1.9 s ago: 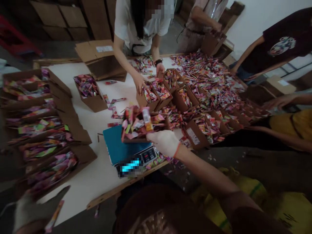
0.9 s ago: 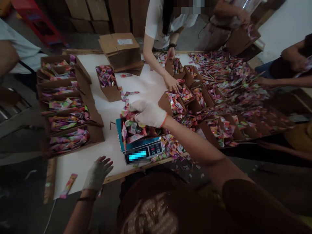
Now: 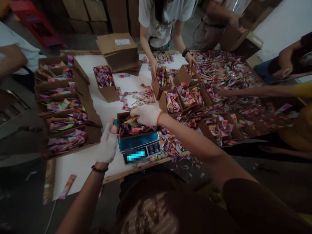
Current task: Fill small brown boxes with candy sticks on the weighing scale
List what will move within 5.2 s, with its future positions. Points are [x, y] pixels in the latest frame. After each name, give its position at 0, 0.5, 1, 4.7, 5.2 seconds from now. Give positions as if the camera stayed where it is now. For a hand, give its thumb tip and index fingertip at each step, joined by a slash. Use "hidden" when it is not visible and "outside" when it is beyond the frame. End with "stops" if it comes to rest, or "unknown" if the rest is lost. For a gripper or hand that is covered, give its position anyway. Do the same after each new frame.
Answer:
small brown box of candy sticks: [136, 127] [136, 127] [136, 127] hidden [66, 136]
left hand: [116, 125]/[114, 119] [101, 149]/[102, 148] [115, 136]/[111, 131] unknown

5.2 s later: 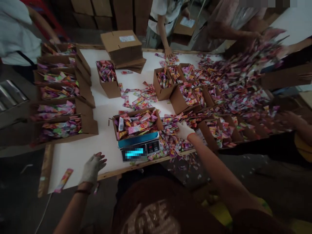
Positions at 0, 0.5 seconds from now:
left hand: [101, 153]/[100, 153] [109, 153]/[106, 152]

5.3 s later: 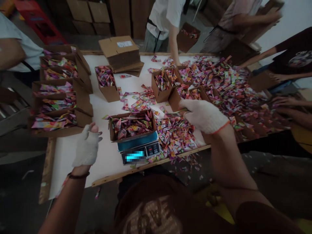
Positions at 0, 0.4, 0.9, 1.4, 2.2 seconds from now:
left hand: [99, 125]/[96, 125] [96, 133]/[95, 133] [98, 129]/[97, 129] [98, 133]/[96, 133] [97, 133]/[96, 134]
right hand: [181, 112]/[175, 110] [147, 120]/[143, 122] [170, 104]/[164, 104] unknown

